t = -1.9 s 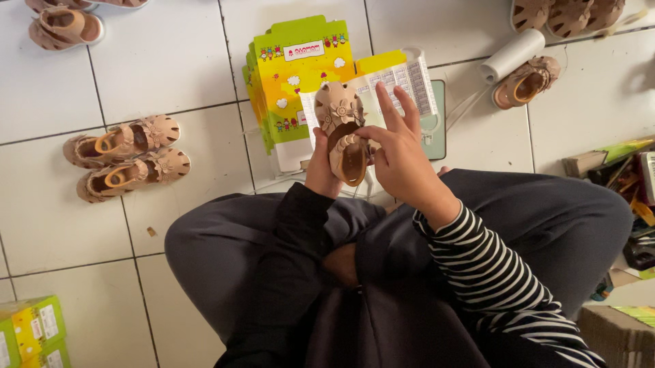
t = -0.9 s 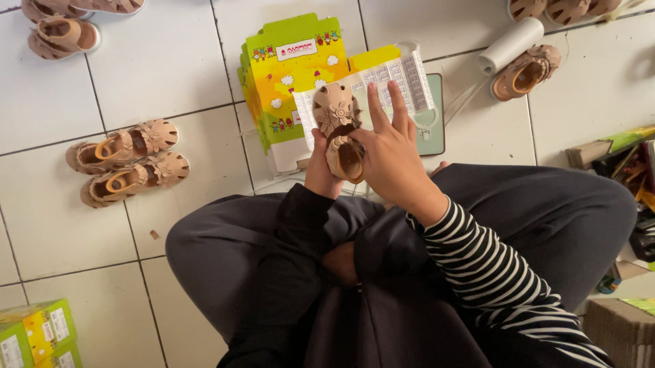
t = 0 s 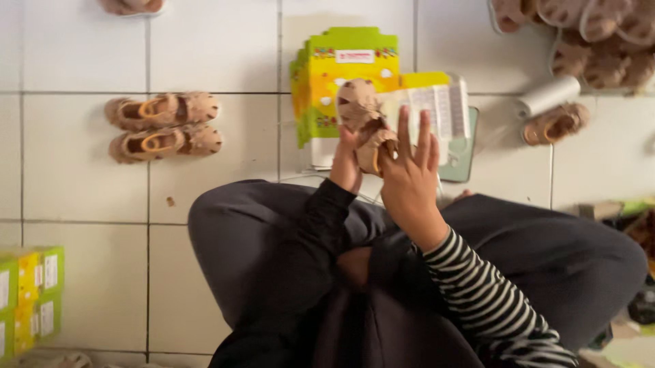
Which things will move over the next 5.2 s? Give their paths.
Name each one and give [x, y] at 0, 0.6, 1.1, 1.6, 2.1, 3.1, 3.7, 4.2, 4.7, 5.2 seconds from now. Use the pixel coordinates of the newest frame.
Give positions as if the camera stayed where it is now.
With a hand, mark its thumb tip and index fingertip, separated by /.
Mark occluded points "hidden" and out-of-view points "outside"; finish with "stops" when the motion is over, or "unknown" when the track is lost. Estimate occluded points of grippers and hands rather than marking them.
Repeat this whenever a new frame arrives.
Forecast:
tan toddler sandal with flowers: [364, 125] [356, 102] [265, 27] [212, 35] [150, 161] [144, 178] stops
tan toddler sandal with flowers: hidden hidden hidden hidden hidden hidden [605, 11] [605, 11] outside [445, 130]
left hand: [340, 126]/[372, 113] [338, 112]/[343, 99] [258, 38]/[276, 30] [203, 38]/[192, 32] [126, 53]/[98, 31] [184, 45]/[159, 28] [301, 94]/[301, 75] [375, 136]/[380, 122] [374, 134]/[379, 121] [418, 172]/[406, 127]
right hand: [389, 164]/[381, 145] [368, 164]/[363, 131] [293, 46]/[281, 33] [217, 40]/[215, 32] [187, 159]/[170, 159] [200, 185]/[180, 174] [470, 130]/[472, 123] [560, 74]/[575, 43] [549, 44]/[569, 16] [446, 121]/[441, 100]

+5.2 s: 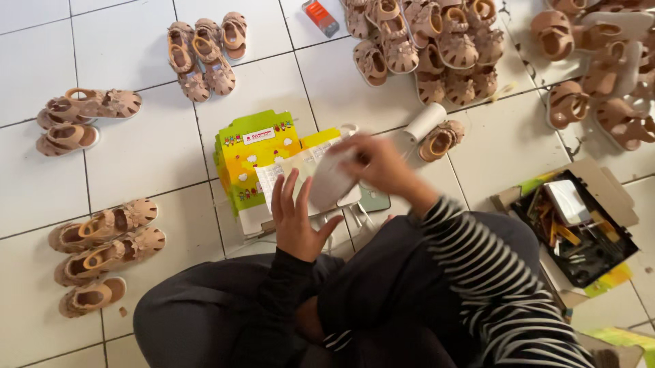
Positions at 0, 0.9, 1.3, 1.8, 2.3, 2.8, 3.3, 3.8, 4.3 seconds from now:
tan toddler sandal with flowers: [336, 176] [262, 201] [258, 177] [255, 170] [245, 178] [248, 179] [250, 180] [250, 181] [253, 185]
left hand: [337, 214]/[309, 181] [234, 200]/[282, 181] [289, 203]/[234, 172] [288, 198]/[235, 169] [252, 197]/[245, 172] [249, 198]/[250, 174] [251, 200]/[256, 177] [249, 200]/[257, 176] [235, 195]/[279, 172]
right hand: [343, 166]/[333, 151] [320, 191]/[315, 182] [344, 162]/[341, 152] [322, 173]/[321, 157] [356, 164]/[350, 154] [345, 172]/[345, 159] [344, 172]/[344, 160] [343, 170]/[349, 161] [311, 189]/[298, 183]

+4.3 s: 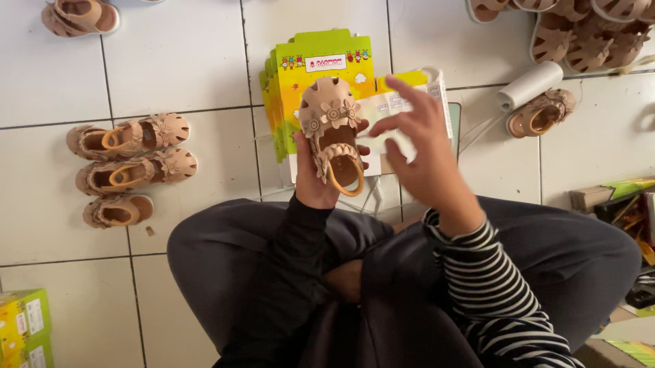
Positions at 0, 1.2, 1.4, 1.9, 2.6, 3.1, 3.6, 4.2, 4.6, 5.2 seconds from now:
tan toddler sandal with flowers: [333, 133] [334, 134] [328, 133] [318, 110] outside outside stops
tan toddler sandal with flowers: [485, 9] [485, 9] [485, 9] [485, 9] [485, 9] [485, 9] [485, 9] [477, 16] [484, 53] [357, 139]
left hand: [291, 132]/[346, 112] [293, 132]/[339, 111] [287, 134]/[338, 117] [289, 96]/[337, 89] [314, 71]/[331, 64] [300, 72]/[318, 67] [318, 78]/[334, 72] [310, 113]/[317, 102] [322, 126]/[327, 113] [370, 164]/[324, 123]
right hand: [391, 146]/[379, 136] [371, 160]/[341, 138] [369, 154]/[337, 142] [351, 140]/[339, 120] outside outside [496, 61]/[518, 23] [472, 44]/[477, 35] [493, 69]/[476, 72] [375, 165]/[368, 144]

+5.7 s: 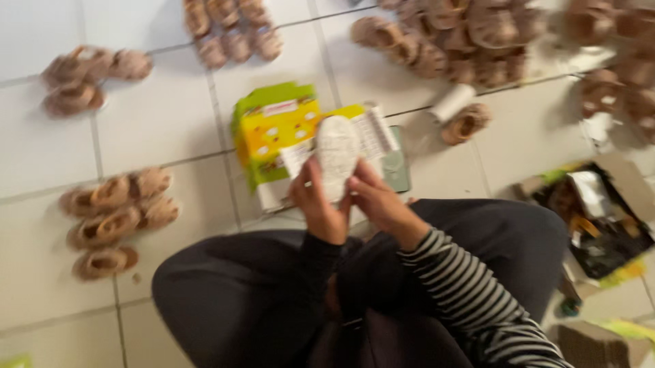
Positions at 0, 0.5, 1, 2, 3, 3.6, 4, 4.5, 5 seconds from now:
tan toddler sandal with flowers: [337, 156] [324, 154] [288, 165] [309, 161] [295, 159] stops
left hand: [348, 184]/[310, 163] [342, 188]/[299, 159] [280, 170]/[294, 160] [302, 162]/[310, 157] [271, 166]/[311, 149] [269, 168]/[303, 149] [267, 169]/[302, 151] [267, 168]/[304, 150] [266, 166]/[307, 149]
right hand: [349, 178]/[341, 152] [343, 187]/[341, 150] [351, 142]/[348, 132] [338, 147]/[344, 140] [329, 163]/[319, 162] [326, 175]/[306, 159] stops

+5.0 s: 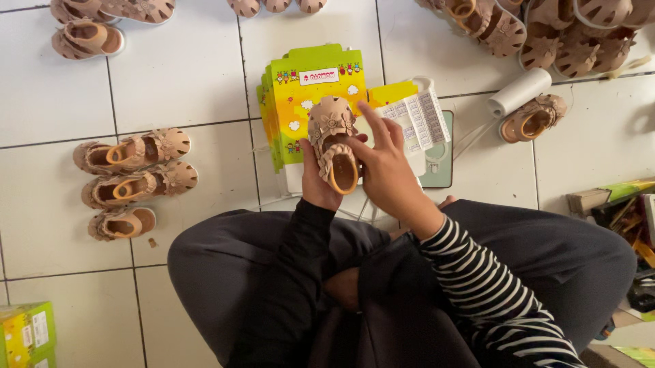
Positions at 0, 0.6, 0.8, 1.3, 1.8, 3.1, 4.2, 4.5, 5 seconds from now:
tan toddler sandal with flowers: [334, 143] [332, 149] [316, 143] [192, 71] [208, 36] [496, 165] [506, 117] [515, 106] [530, 106]
black tray of tools: [629, 231] [629, 231] [629, 231] [629, 231] [629, 231] [629, 231] [629, 231] [629, 231] outside
left hand: [297, 140]/[345, 126] [298, 137]/[334, 126] [288, 127]/[323, 114] [171, 102]/[182, 87] [168, 96]/[172, 81] [401, 175]/[407, 159] [367, 174]/[371, 160] stops
right hand: [363, 163]/[342, 141] [363, 173]/[332, 159] [346, 176]/[329, 146] [207, 61]/[207, 58] [220, 31]/[221, 19] [500, 160]/[497, 164] [503, 118]/[516, 116] [511, 102]/[521, 104] [554, 205]/[568, 181]

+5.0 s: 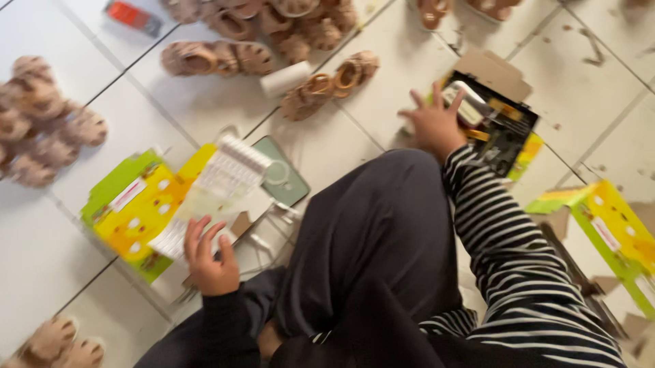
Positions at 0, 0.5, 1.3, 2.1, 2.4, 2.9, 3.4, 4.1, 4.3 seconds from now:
tan toddler sandal with flowers: outside outside outside [200, 122] [162, 246] [117, 244] [106, 251] [116, 247] [117, 245]
black tray of tools: [489, 123] [535, 123] [509, 127] hidden hidden hidden hidden hidden hidden
left hand: [223, 235]/[222, 225] [221, 239]/[221, 228] [254, 219]/[236, 200] [223, 218]/[176, 209] [224, 253]/[179, 232] [119, 258]/[145, 216] [127, 268]/[143, 223] [142, 259]/[147, 222] [145, 258]/[141, 223]
right hand: [404, 136]/[399, 112] [452, 135]/[452, 108] outside [242, 84]/[235, 70] [201, 180]/[185, 186] [218, 183]/[211, 188] [223, 192]/[218, 194] [216, 212]/[205, 202] [212, 221]/[195, 200]

